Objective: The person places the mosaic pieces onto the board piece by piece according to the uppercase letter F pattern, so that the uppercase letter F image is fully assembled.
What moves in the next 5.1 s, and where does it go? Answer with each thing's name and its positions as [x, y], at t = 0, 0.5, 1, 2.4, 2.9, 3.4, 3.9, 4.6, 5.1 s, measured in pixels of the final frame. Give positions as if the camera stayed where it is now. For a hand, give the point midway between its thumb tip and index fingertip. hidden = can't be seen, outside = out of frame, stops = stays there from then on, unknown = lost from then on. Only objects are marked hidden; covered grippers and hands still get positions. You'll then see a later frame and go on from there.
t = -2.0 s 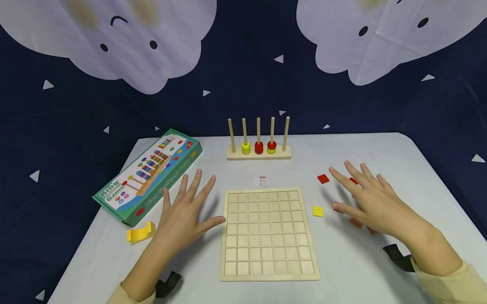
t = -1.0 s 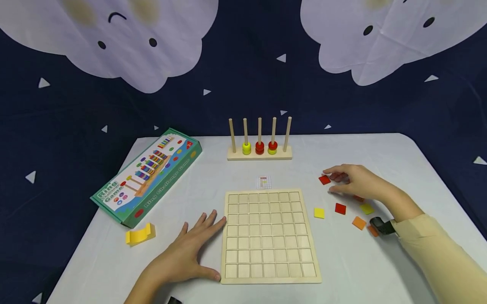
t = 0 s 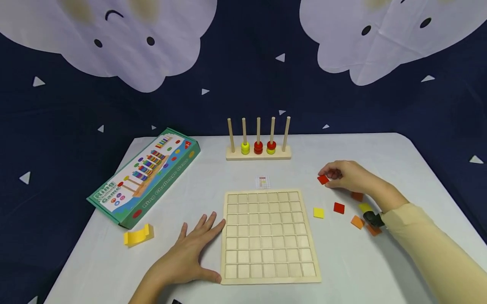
red square mosaic tile: [323, 179] [323, 179] [323, 179] [298, 186] [275, 199] [259, 206] [254, 207] stops
right hand: [324, 182] [324, 181] [326, 181] [302, 190] [280, 201] [262, 208] [257, 209] stops

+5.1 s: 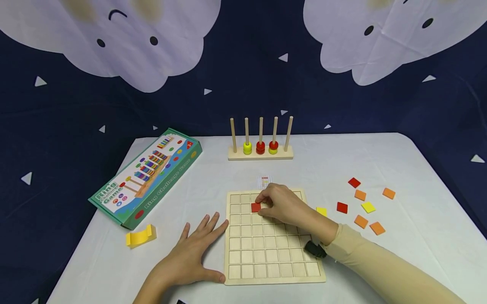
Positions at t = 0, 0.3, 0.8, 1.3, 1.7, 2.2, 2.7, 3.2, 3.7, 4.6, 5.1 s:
red square mosaic tile: [354, 182] [354, 182] [354, 182] [354, 182] [354, 182] [354, 182] [354, 181] [356, 180] [355, 179] [342, 177] [322, 181]
right hand: [259, 209] [258, 209] [279, 196] [319, 180] [343, 178] [357, 182] [355, 181] [356, 181] [359, 182] [344, 180] [326, 185]

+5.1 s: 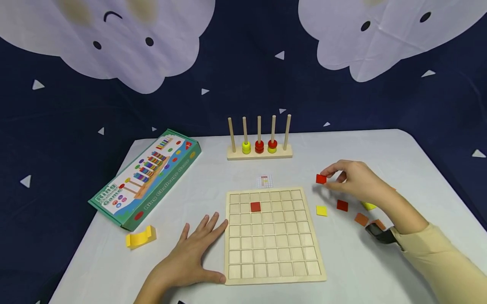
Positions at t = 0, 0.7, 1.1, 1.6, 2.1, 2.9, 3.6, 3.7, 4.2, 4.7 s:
red square mosaic tile: [321, 179] [295, 191] [282, 198] [272, 204] [268, 205] stops
right hand: [325, 183] [299, 194] [286, 201] [276, 206] [271, 208] [269, 208] [270, 208] [272, 207] [291, 197] [319, 192]

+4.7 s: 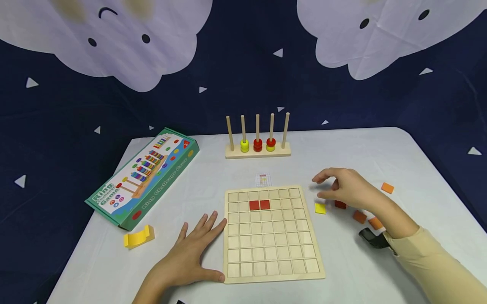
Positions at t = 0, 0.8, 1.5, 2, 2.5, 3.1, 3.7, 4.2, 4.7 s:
red square mosaic tile: [340, 203] [340, 203] [340, 202] [339, 200] [337, 199] [337, 199] [322, 193] [297, 194] [281, 201]
right hand: [317, 191] [343, 206] [345, 206] [343, 204] [343, 203] [342, 201] [326, 196] [302, 197] [286, 202]

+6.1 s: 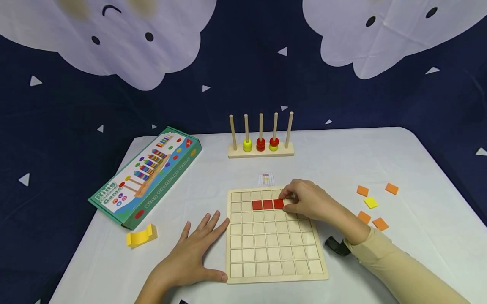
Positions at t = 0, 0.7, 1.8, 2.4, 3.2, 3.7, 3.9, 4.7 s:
right hand: [283, 205] [282, 205] [327, 186] [355, 171] [366, 172] [380, 173] [387, 176] [393, 189]

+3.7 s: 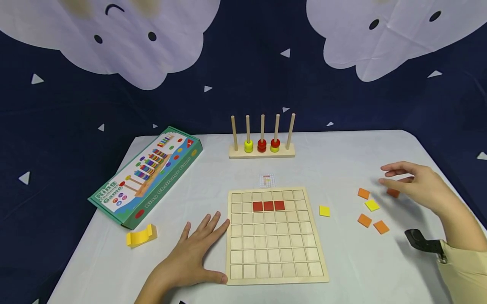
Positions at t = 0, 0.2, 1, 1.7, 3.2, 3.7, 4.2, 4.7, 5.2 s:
orange square mosaic tile: [393, 193] [393, 193] [393, 191] [389, 188] [319, 190] [301, 195] [290, 202] [278, 209] [266, 216]
right hand: [382, 175] [388, 178] [394, 192] [392, 189] [320, 193] [303, 199] [293, 206] [280, 213] [269, 218]

